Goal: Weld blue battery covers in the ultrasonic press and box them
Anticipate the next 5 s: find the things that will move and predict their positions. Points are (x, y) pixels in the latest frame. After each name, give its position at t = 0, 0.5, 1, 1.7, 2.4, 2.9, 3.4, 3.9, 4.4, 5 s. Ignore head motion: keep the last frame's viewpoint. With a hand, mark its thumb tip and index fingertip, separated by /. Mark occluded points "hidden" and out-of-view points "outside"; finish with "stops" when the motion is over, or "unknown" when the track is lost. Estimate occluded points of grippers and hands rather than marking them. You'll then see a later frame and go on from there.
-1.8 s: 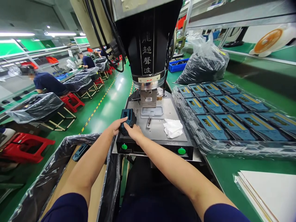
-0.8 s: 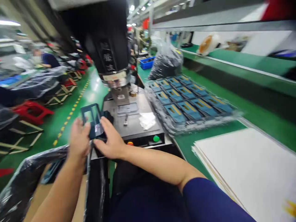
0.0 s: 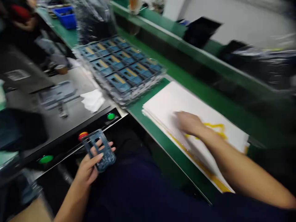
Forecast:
blue battery cover: (99, 151) (97, 151) (101, 151) (102, 153) (101, 151) (100, 149) (99, 149) (94, 148) (83, 148) (71, 93)
yellow translucent strip: hidden hidden (129, 122) (104, 139) (102, 141) (93, 144) (91, 147) (89, 147) (82, 153) (72, 98)
left hand: (105, 153)/(105, 139) (87, 146)/(103, 138) (86, 145)/(105, 138) (89, 148)/(106, 140) (89, 147)/(106, 140) (90, 146)/(101, 137) (90, 147)/(99, 138) (88, 149)/(97, 138) (85, 149)/(92, 142) (68, 161)/(83, 150)

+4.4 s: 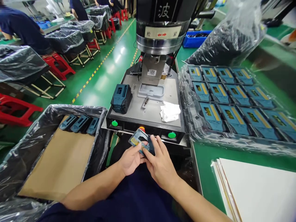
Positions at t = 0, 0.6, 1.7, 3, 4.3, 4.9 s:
blue battery cover: (143, 142) (160, 95) (151, 90) (159, 89) (150, 90) (149, 90)
yellow translucent strip: (136, 144) (157, 99) (148, 92) hidden (148, 92) (146, 91)
left hand: (141, 143)/(147, 142) (126, 139)/(135, 140) (123, 135)/(126, 135) unknown
right hand: (150, 158)/(142, 147) (164, 105)/(161, 100) (151, 96)/(152, 92) (164, 137)/(168, 145) (152, 93)/(154, 92) (150, 91)/(151, 94)

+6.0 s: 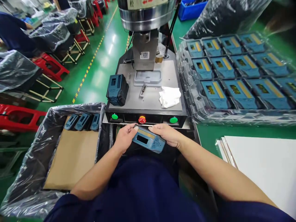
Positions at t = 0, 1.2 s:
yellow translucent strip: (147, 134) (142, 138)
right hand: (148, 127)/(150, 134) (145, 139)/(143, 137)

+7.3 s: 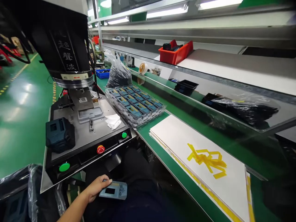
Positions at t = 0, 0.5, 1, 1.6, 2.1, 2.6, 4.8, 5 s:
blue battery cover: (114, 190) (113, 190) (116, 183) (114, 186) stops
clear plastic compartment tray: hidden hidden (156, 107) (158, 123) (163, 129) (163, 128) (142, 92) (138, 98)

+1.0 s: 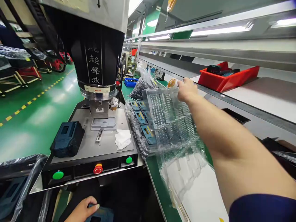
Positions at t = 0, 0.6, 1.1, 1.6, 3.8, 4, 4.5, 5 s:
clear plastic compartment tray: (178, 139) (175, 165) (181, 173) (181, 173) (164, 115) (158, 120) (156, 121) (156, 123)
right hand: (178, 93)/(177, 84) (202, 185)/(209, 176) outside outside (190, 119)/(188, 121) (185, 133)/(183, 134) (179, 138)/(181, 140) (179, 142)/(181, 142)

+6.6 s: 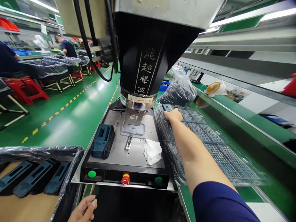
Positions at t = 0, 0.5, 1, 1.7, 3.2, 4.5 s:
blue battery cover: (102, 138) (102, 138) (105, 135) (127, 167) hidden outside
left hand: (95, 198)/(94, 195) (89, 188)/(88, 185) (112, 144)/(97, 130) (128, 185)/(122, 164) unknown
right hand: (165, 112)/(174, 111) (164, 121)/(166, 118) (135, 212)/(130, 212) (138, 206)/(134, 195) outside (148, 211)/(148, 205)

